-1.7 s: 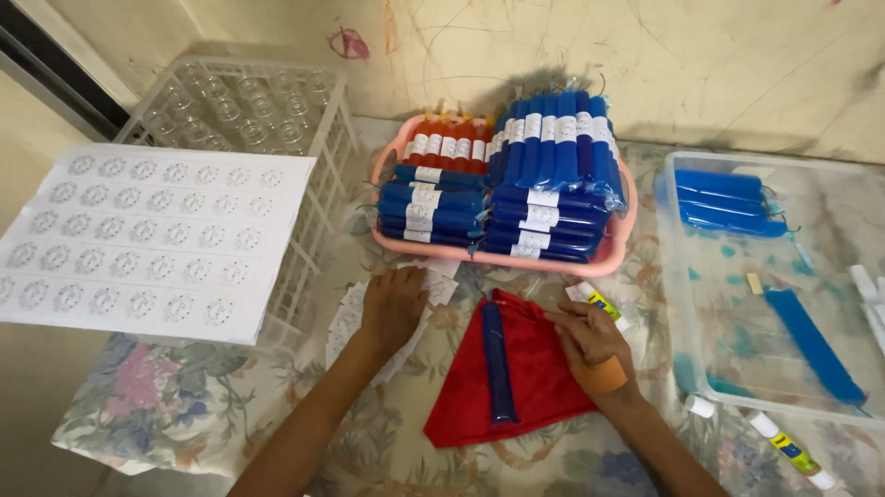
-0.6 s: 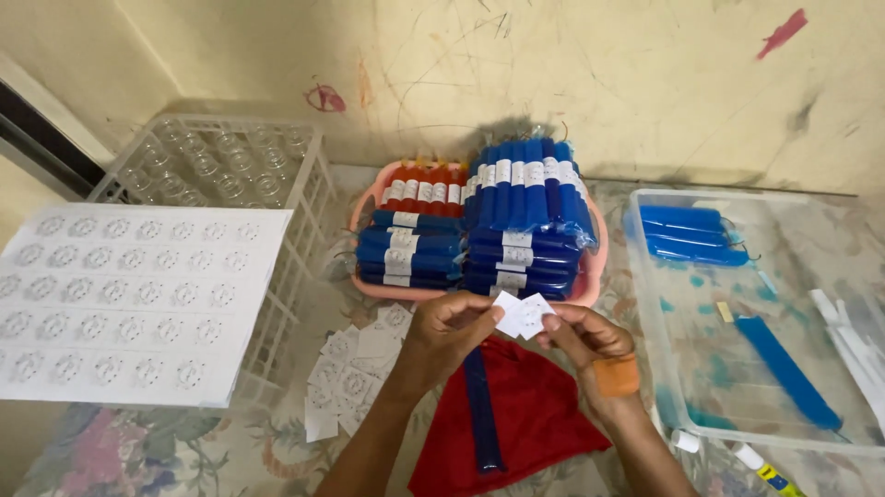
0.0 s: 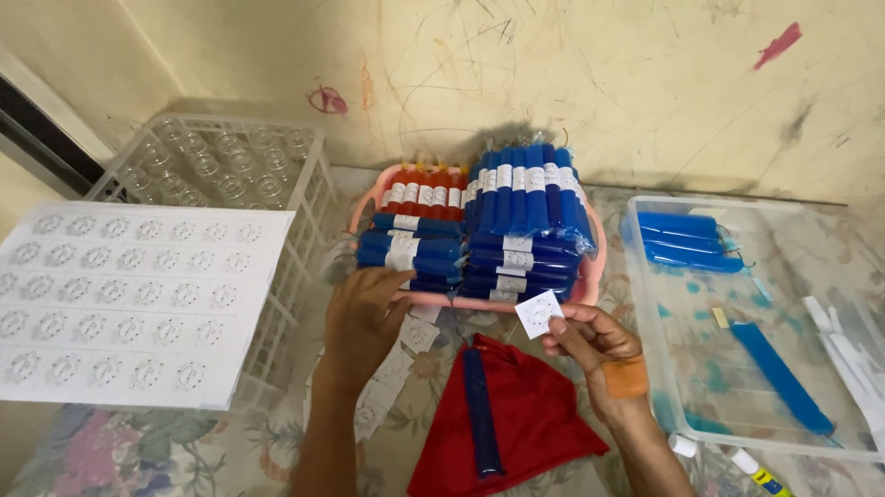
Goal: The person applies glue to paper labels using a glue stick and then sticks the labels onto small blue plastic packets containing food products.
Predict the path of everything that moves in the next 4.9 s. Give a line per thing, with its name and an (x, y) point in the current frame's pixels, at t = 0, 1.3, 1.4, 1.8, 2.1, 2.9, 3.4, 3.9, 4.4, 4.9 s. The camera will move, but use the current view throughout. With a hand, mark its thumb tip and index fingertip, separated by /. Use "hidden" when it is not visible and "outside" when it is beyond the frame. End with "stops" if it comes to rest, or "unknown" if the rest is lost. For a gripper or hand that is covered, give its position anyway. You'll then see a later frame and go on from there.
small white paper label: (539, 313) (492, 312) (493, 319) (508, 321) (510, 317) (532, 322) stops
yellow and white glue stick: hidden (580, 340) (578, 340) (568, 328) (567, 338) (573, 346) (570, 347) (585, 338) (634, 321) (650, 325)
left hand: (407, 295)/(410, 274) (479, 316)/(501, 311) (480, 320)/(502, 313) (499, 316)/(504, 309) (502, 315)/(505, 309) (528, 335)/(546, 305) (523, 333)/(541, 300) (523, 334)/(541, 299) (515, 322)/(533, 302) (516, 320)/(531, 313)
right hand: (554, 326)/(555, 307) (579, 345)/(586, 340) (581, 350)/(585, 341) (578, 342)/(562, 314) (586, 344)/(561, 321) (562, 351)/(565, 318) (562, 349)/(576, 320) (575, 333)/(593, 310) (630, 318)/(637, 300) (682, 326)/(649, 309)

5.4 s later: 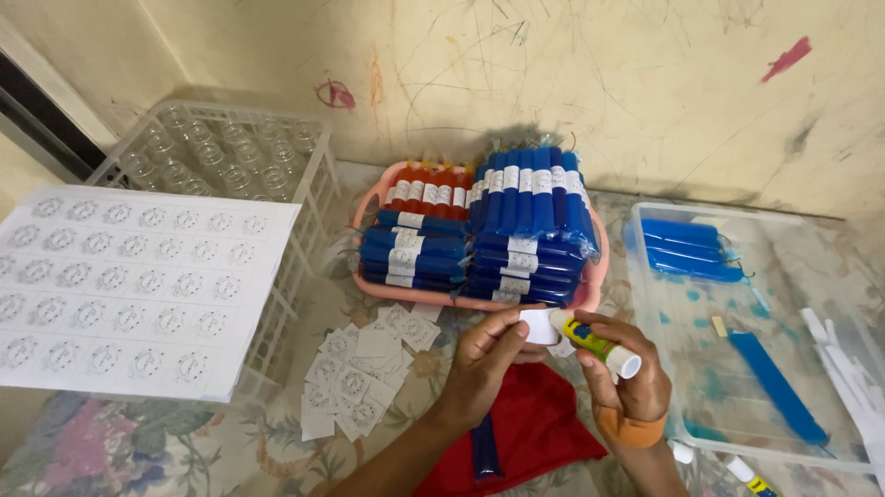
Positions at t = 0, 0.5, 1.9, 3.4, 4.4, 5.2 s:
yellow and white glue stick: (595, 342) (587, 344) (553, 355) (580, 340) (589, 336) (578, 341)
left hand: (527, 328)/(541, 307) (528, 327)/(543, 303) (499, 311)/(540, 294) (506, 316)/(562, 311) (496, 313)/(552, 301) (494, 310)/(543, 294)
right hand: (587, 355)/(600, 331) (577, 351)/(592, 332) (545, 358)/(588, 367) (569, 345)/(578, 325) (580, 339)/(596, 321) (569, 346)/(581, 329)

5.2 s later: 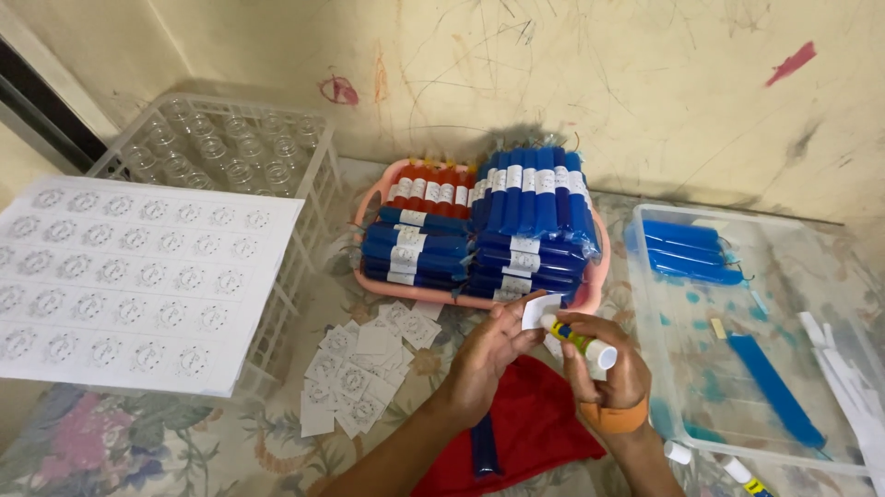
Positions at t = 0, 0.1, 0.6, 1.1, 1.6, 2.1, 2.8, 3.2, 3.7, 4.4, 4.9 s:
left hand: (497, 307)/(545, 292) (498, 308)/(546, 291) (525, 324)/(539, 303) (540, 333)/(562, 324) (531, 332)/(546, 311) (526, 321)/(540, 299) (504, 309)/(554, 306) (494, 304)/(547, 296) (501, 305)/(550, 298) (507, 313)/(559, 312) (504, 309)/(558, 309)
right hand: (570, 344)/(582, 327) (559, 348)/(570, 332) (571, 345)/(584, 325) (560, 344)/(569, 325) (581, 333)/(595, 316) (581, 333)/(598, 316) (565, 338)/(576, 322) (565, 336)/(577, 322) (576, 331)/(590, 316) (565, 338)/(579, 321) (563, 341)/(573, 324)

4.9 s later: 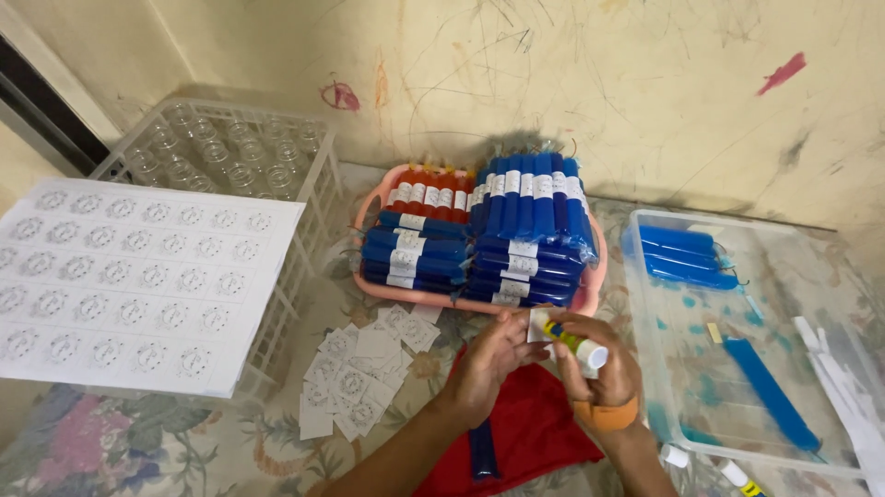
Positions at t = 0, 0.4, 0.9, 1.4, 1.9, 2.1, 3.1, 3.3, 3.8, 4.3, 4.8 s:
yellow and white glue stick: (571, 341) (573, 337) (592, 330) (589, 331) (571, 343) (562, 343) (576, 342) (566, 345) (627, 339) (573, 357) (577, 362)
left hand: (503, 311)/(556, 312) (505, 315)/(557, 316) (502, 307)/(546, 304) (517, 320)/(544, 301) (521, 322)/(540, 305) (521, 323)/(541, 305) (497, 310)/(557, 313) (495, 312)/(554, 307) (521, 320)/(555, 312) (502, 312)/(533, 295) (525, 331)/(552, 306)
right hand: (560, 344)/(571, 327) (563, 340)/(576, 324) (581, 331)/(597, 314) (578, 333)/(594, 317) (560, 341)/(566, 327) (552, 342)/(560, 328) (566, 345)/(573, 329) (555, 351)/(564, 332) (634, 340)/(636, 322) (568, 360)/(577, 352) (584, 328)/(581, 318)

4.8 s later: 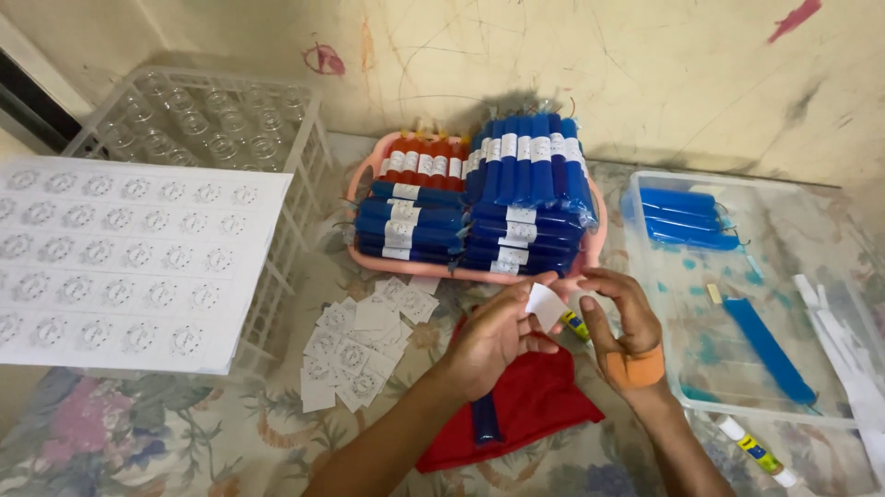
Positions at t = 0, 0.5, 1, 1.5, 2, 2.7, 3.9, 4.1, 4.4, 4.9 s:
small white paper label: (545, 305) (550, 328) (548, 333) (548, 323) (485, 354) (482, 360) (477, 360) stops
left hand: (525, 298)/(551, 272) (549, 319)/(564, 317) (547, 311)/(576, 321) (478, 260)/(492, 235) (453, 335)/(464, 319) (468, 362)/(467, 322) (463, 356)/(463, 326) (465, 358)/(463, 346) (463, 358)/(465, 348) (465, 367)/(466, 352)
right hand: (585, 293)/(582, 284) (568, 309)/(541, 296) (568, 314)/(551, 307) (570, 311)/(566, 311) (501, 345)/(499, 349) (495, 352)/(495, 358) (491, 353)/(492, 356) (490, 352)/(495, 350) (491, 347)/(488, 346) (485, 356)/(484, 348)

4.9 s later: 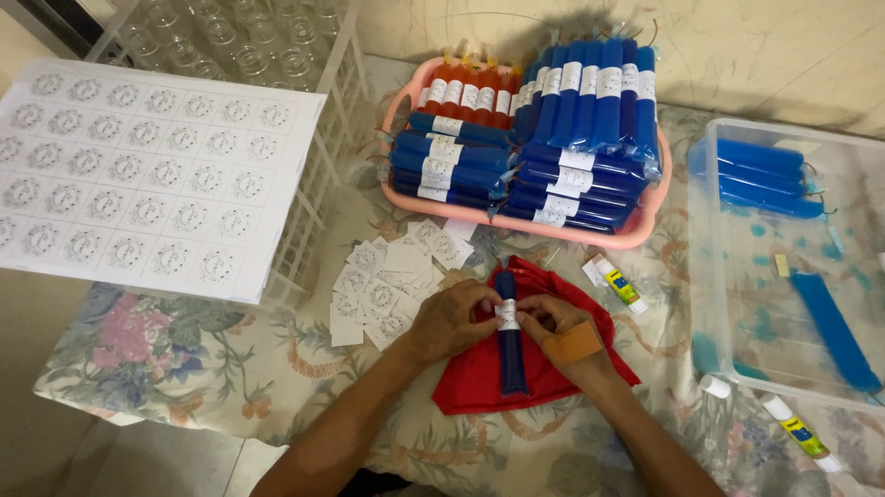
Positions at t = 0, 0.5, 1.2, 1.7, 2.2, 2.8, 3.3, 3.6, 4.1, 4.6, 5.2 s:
small white paper label: (506, 315) (507, 313) (519, 305) (525, 294) (486, 273) (478, 271) (475, 274) (474, 269) (486, 278) (491, 268) hidden
dark blue candle-shaped packet: (509, 337) (510, 337) (520, 333) (520, 315) (483, 278) (471, 275) (472, 279) (472, 276) (481, 281) (483, 297) (483, 304)
left hand: (497, 321)/(500, 306) (495, 320)/(498, 315) (504, 314)/(508, 303) (510, 302)/(509, 283) (470, 264)/(495, 256) (464, 256)/(482, 247) (460, 255)/(484, 240) (455, 253)/(480, 238) (470, 260)/(482, 238) (477, 263)/(487, 244) (484, 276)/(486, 248)
right hand: (519, 312)/(518, 304) (514, 315)/(518, 311) (509, 313)/(522, 308) (518, 300)/(524, 289) (486, 280)/(490, 261) (474, 280)/(478, 256) (475, 289)/(478, 262) (475, 288)/(483, 261) (478, 284)/(484, 259) (491, 275)/(482, 270) (492, 275)/(478, 289)

